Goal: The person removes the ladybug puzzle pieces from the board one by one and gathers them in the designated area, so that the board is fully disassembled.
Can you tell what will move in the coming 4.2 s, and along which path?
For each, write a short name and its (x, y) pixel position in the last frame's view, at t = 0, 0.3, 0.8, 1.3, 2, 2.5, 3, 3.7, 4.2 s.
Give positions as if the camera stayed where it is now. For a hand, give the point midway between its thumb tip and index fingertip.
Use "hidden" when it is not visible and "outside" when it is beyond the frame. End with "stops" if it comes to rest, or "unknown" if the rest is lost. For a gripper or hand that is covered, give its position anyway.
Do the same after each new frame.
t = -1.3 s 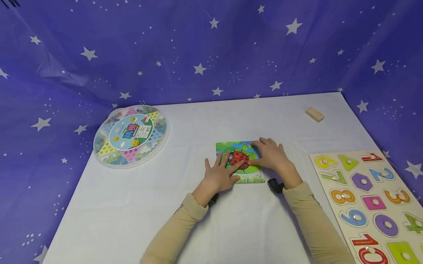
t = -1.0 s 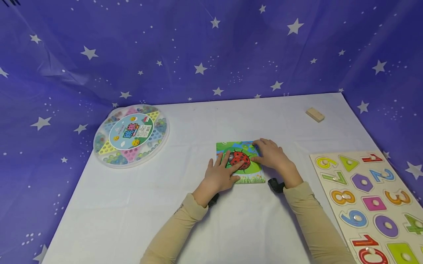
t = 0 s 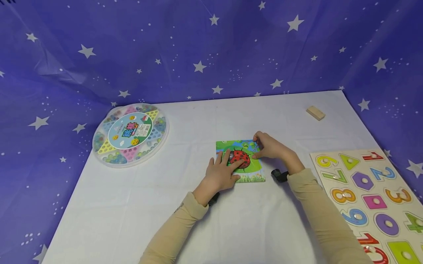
blue and green corner puzzle piece: (251, 146) (252, 146) (264, 138) (295, 144) stops
right hand: (253, 151) (254, 149) (269, 139) (300, 143) (302, 144) (250, 149) (242, 151) (242, 148) (241, 147)

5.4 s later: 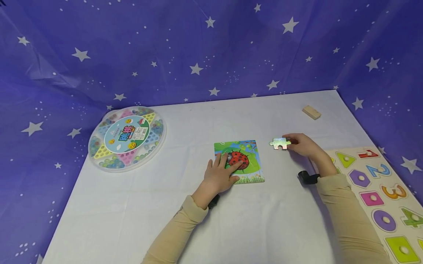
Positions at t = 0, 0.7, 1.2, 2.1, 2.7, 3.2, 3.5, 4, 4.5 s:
right hand: (285, 141) (282, 140) (240, 148) (227, 151) (226, 151) (226, 152) (226, 152) (226, 151) (222, 148)

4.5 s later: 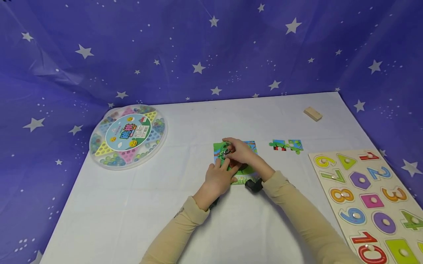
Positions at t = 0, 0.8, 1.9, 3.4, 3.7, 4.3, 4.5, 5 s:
green corner puzzle piece with ladybug eye: (224, 147) (264, 142) stops
right hand: (223, 148) (265, 141) (252, 159) stops

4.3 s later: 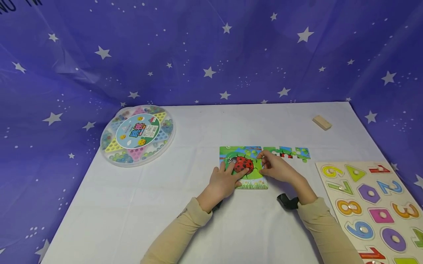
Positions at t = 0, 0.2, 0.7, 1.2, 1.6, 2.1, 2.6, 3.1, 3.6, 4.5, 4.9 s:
light green and red edge puzzle piece: (256, 166) (256, 166) (256, 165) (257, 165) (259, 163) (296, 162) (301, 169) stops
right hand: (258, 166) (258, 166) (256, 166) (256, 166) (261, 165) (298, 163) (304, 171) (304, 172) (287, 165) (249, 163) (241, 162)

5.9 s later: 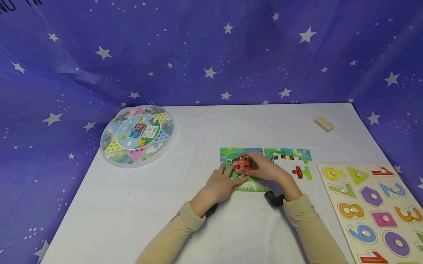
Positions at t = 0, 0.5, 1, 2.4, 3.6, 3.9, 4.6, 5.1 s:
red black-spotted puzzle piece: (243, 166) (244, 165) (254, 158) (287, 173) stops
right hand: (242, 164) (245, 165) (254, 159) (287, 173) (278, 163) (257, 164) (236, 169) (236, 167)

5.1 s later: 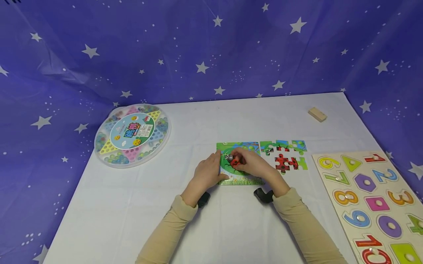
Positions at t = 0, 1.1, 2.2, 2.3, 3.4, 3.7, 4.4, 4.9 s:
green edge puzzle piece with ladybug head: (227, 163) (243, 155) (258, 161) (258, 161) (260, 160) stops
right hand: (232, 162) (243, 156) (261, 160) (261, 160) (264, 159) (263, 159) (262, 163) (258, 164)

